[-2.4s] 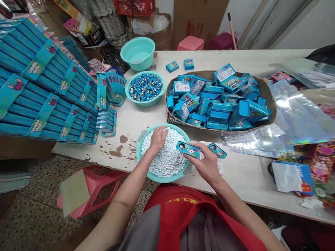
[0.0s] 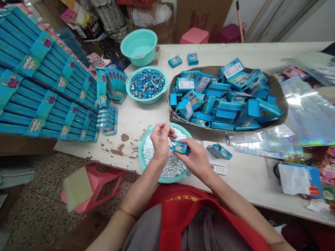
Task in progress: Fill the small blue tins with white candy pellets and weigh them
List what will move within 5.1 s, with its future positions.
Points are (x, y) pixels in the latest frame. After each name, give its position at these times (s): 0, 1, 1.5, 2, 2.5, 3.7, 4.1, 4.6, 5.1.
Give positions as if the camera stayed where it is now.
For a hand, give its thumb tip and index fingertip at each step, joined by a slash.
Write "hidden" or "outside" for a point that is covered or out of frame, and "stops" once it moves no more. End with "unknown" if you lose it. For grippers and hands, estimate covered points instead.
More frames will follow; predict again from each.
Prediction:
small blue candy tin: (179, 147) (191, 145) (186, 149) (177, 150) (179, 145) (181, 145) (188, 145) (236, 174) (249, 178)
left hand: (169, 120)/(169, 125) (176, 139)/(171, 136) (168, 132)/(167, 138) (163, 124)/(163, 133) (164, 121)/(166, 131) (172, 121)/(172, 132) (165, 122)/(167, 131) (189, 133)/(191, 133) (215, 153)/(225, 142)
right hand: (175, 148)/(177, 140) (188, 149)/(192, 140) (183, 152)/(187, 146) (173, 151)/(175, 144) (175, 150)/(178, 142) (178, 148)/(180, 141) (186, 150)/(190, 141) (237, 178)/(241, 171) (249, 179)/(255, 174)

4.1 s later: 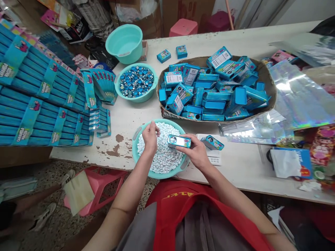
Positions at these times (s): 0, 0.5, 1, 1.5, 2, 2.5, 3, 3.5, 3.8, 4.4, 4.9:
small blue candy tin: (180, 142) (230, 166) (243, 169) (220, 149) (211, 143) (211, 143) (210, 139) (184, 142) (182, 141) (214, 145) (214, 145)
small blue candy tin: (213, 143) (213, 143) (214, 144) (177, 124) (125, 121) stops
left hand: (154, 121)/(158, 130) (180, 129)/(182, 129) (208, 147)/(218, 136) (177, 129)/(171, 123) (126, 124)/(120, 119) (152, 137)/(151, 133) (182, 133)/(182, 131) (163, 131)/(168, 131) (163, 130)/(167, 131) (159, 135)/(158, 133) (164, 132)/(163, 132)
right hand: (176, 147)/(180, 138) (229, 170)/(234, 162) (242, 170)/(248, 165) (219, 150)/(223, 145) (230, 153)/(234, 149) (231, 163)/(234, 161) (208, 142)/(212, 139) (182, 146)/(181, 139) (179, 147)/(180, 139) (213, 148)/(216, 142) (239, 159)/(240, 158)

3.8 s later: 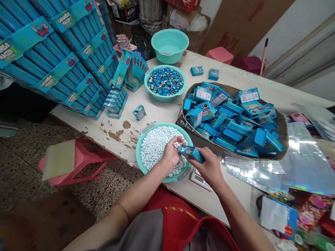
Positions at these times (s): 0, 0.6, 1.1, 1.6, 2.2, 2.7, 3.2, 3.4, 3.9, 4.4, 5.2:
small blue candy tin: (191, 153) (214, 169) (214, 169) (214, 169) (195, 157) (195, 157) (205, 159) (214, 169) (210, 168) (210, 168) (201, 158)
left hand: (178, 135)/(181, 137) (172, 138)/(170, 136) (178, 137)/(176, 136) (181, 142)/(180, 139) (176, 134)/(188, 137) (180, 138)/(183, 140) (183, 137)/(185, 137) (175, 137)/(173, 133) (175, 135)/(172, 133) (193, 138)/(190, 137) (190, 136)/(198, 141)
right hand: (189, 157)/(191, 150) (215, 171)/(218, 167) (234, 192)/(234, 191) (220, 183)/(227, 179) (198, 162)/(200, 155) (196, 163)/(198, 155) (209, 169)/(211, 163) (215, 174)/(218, 171) (227, 187)/(228, 183) (227, 198)/(225, 196) (207, 163)/(208, 157)

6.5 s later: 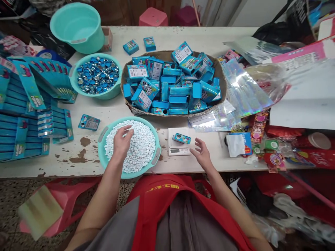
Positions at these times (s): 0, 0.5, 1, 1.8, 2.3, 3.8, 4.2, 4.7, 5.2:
small blue candy tin: (182, 139) (182, 139) (182, 139) (158, 138) (184, 139) (143, 125) (93, 124) (92, 127) (92, 127)
small blue candy tin: (209, 92) (209, 92) (209, 92) (209, 92) (209, 92) (209, 92) (222, 88) (172, 144) (168, 146)
left hand: (133, 129)/(132, 126) (148, 125)/(147, 123) (174, 133)/(175, 128) (140, 127)/(143, 127) (131, 130)/(131, 127) (140, 129)/(136, 120) (96, 124)/(90, 121) (128, 134)/(126, 129) (140, 135)/(138, 133)
right hand: (190, 149)/(195, 139) (199, 155)/(200, 152) (198, 156)/(200, 152) (158, 140)/(160, 134) (183, 143)/(189, 138) (208, 104)/(224, 91) (215, 94)/(224, 89) (177, 142)/(176, 136) (177, 134)/(159, 137)

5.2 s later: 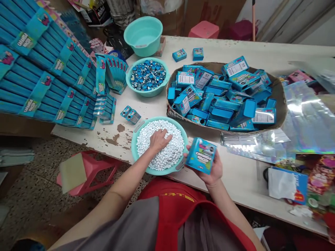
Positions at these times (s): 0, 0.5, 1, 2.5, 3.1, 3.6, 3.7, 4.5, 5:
small blue candy tin: (201, 155) (194, 167) (181, 150) (169, 145) (170, 144) (183, 147) (183, 147) (165, 145) (168, 140)
left hand: (170, 136)/(167, 133) (159, 127)/(161, 131) (155, 125)/(156, 129) (160, 121)/(161, 125) (151, 118)/(156, 119) (173, 138)/(169, 135) (170, 137)/(168, 137) (152, 117)/(153, 127) (158, 118)/(157, 122)
right hand: (215, 147)/(192, 143) (201, 149)/(180, 143) (179, 149)/(184, 141) (162, 145)/(167, 140) (165, 148)/(172, 141) (177, 149)/(185, 143) (177, 148)/(185, 143) (160, 144)/(166, 139) (161, 142)/(168, 138)

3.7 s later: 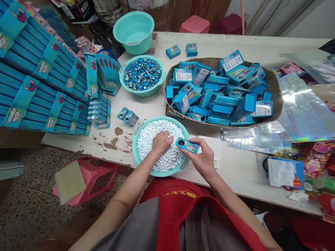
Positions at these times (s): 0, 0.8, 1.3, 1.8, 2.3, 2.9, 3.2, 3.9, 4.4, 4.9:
small blue candy tin: (187, 146) (172, 146) (173, 141) (174, 144) (173, 147) (173, 144) (202, 150) (215, 146) stops
small blue candy tin: (186, 99) (186, 99) (186, 99) (186, 99) (186, 99) (186, 99) (186, 99) (183, 97) (194, 148) (204, 150)
left hand: (172, 136)/(169, 136) (154, 118)/(156, 128) (161, 118)/(159, 122) (160, 118)/(159, 122) (160, 120)/(161, 125) (165, 119)/(165, 123) (165, 128)/(164, 130) (178, 103)/(170, 99) (153, 136)/(149, 129) (161, 133)/(160, 134)
right hand: (182, 148)/(189, 141) (164, 145)/(169, 140) (165, 143)/(172, 138) (166, 145)/(172, 140) (165, 148)/(172, 142) (168, 146)/(175, 139) (203, 151)/(209, 144) (217, 151)/(224, 144) (192, 151)/(198, 145) (201, 146)/(206, 142)

